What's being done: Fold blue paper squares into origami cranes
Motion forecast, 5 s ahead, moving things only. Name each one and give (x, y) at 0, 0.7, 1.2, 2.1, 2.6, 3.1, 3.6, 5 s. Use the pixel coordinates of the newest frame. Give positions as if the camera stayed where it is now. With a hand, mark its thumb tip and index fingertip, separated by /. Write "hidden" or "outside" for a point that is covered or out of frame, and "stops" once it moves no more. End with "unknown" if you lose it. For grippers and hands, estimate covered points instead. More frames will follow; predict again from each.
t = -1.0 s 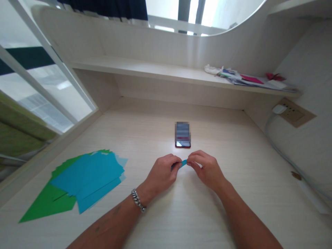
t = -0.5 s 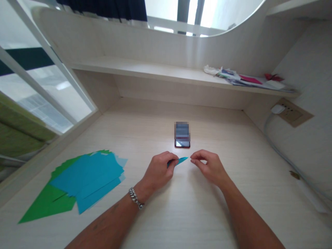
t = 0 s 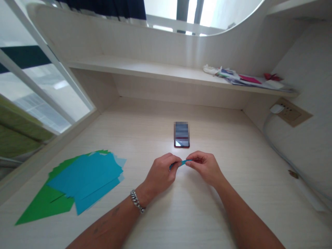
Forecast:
left hand: (180, 163)/(183, 164) (182, 162)/(183, 165) (186, 162)/(186, 164) (187, 163)/(187, 165) (186, 161)/(186, 165) (185, 161)/(183, 159) (182, 159)/(179, 157) (183, 159)/(180, 157)
right hand: (187, 163)/(187, 161) (195, 152)/(191, 153) (187, 159)/(189, 160) (187, 156)/(186, 159) (184, 157)/(186, 163) (182, 161)/(183, 163) (185, 160)/(186, 158) (184, 159)/(187, 155)

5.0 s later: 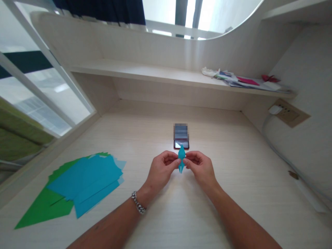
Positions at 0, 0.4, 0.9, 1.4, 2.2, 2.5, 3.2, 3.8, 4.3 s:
left hand: (182, 161)/(179, 159) (183, 162)/(180, 159) (183, 165)/(182, 162) (182, 166)/(183, 165) (184, 163)/(183, 162) (182, 162)/(181, 159) (180, 158)/(175, 154) (182, 161)/(182, 156) (183, 165)/(184, 162)
right hand: (184, 161)/(186, 157) (184, 162)/(185, 159) (185, 166)/(186, 162) (185, 166)/(185, 163) (182, 168)/(186, 165) (183, 164)/(187, 162) (181, 164)/(187, 159) (183, 159)/(181, 156) (183, 164)/(183, 161)

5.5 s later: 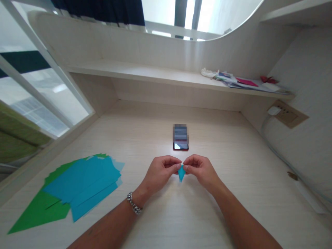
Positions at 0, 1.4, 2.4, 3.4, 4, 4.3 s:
blue origami paper crane: (182, 172) (180, 162) (180, 158) (181, 162) (182, 165) (182, 169)

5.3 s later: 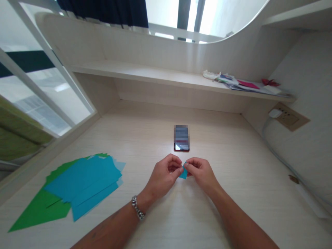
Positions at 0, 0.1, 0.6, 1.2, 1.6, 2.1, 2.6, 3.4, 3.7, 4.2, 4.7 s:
blue origami paper crane: (184, 172) (184, 171) (184, 170) (184, 172) (184, 172) (186, 169) (184, 165) (183, 168) (183, 166) (183, 166) (181, 163)
right hand: (185, 166)/(184, 168) (185, 164)/(184, 167) (185, 163)/(183, 166) (185, 163)/(184, 167) (185, 160)/(184, 168) (189, 158)/(186, 164) (186, 164)/(185, 161) (186, 167)/(185, 163) (187, 167)/(186, 166) stops

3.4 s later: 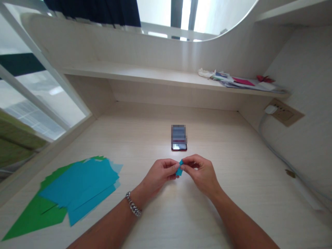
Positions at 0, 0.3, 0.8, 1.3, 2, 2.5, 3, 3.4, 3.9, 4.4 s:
blue origami paper crane: (179, 168) (180, 166) (179, 166) (178, 163) stops
left hand: (181, 166)/(182, 169) (180, 165)/(181, 165) (181, 167)/(182, 164) (180, 164)/(180, 161) (179, 162)/(177, 159) (181, 165)/(181, 162) (181, 164)/(181, 162) (180, 162)/(180, 163) (179, 160)/(180, 163) (179, 162)/(180, 160)

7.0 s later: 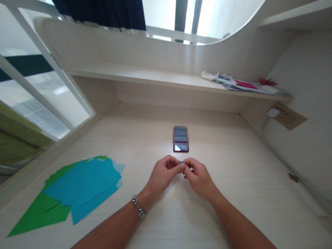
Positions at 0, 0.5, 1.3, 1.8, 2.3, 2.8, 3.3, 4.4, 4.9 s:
left hand: (184, 166)/(181, 165) (178, 159)/(177, 161) (180, 165)/(178, 160) (181, 163)/(179, 162) (181, 165)/(180, 170) (180, 160)/(180, 169) (178, 159)/(178, 170) (175, 159)/(176, 165) (181, 160)/(181, 167)
right hand: (183, 166)/(181, 168) (185, 161)/(184, 164) (185, 167)/(182, 160) (184, 164)/(183, 166) (181, 167)/(183, 171) (187, 163)/(187, 168) (188, 161)/(187, 167) (190, 157)/(188, 165) (193, 153)/(190, 164)

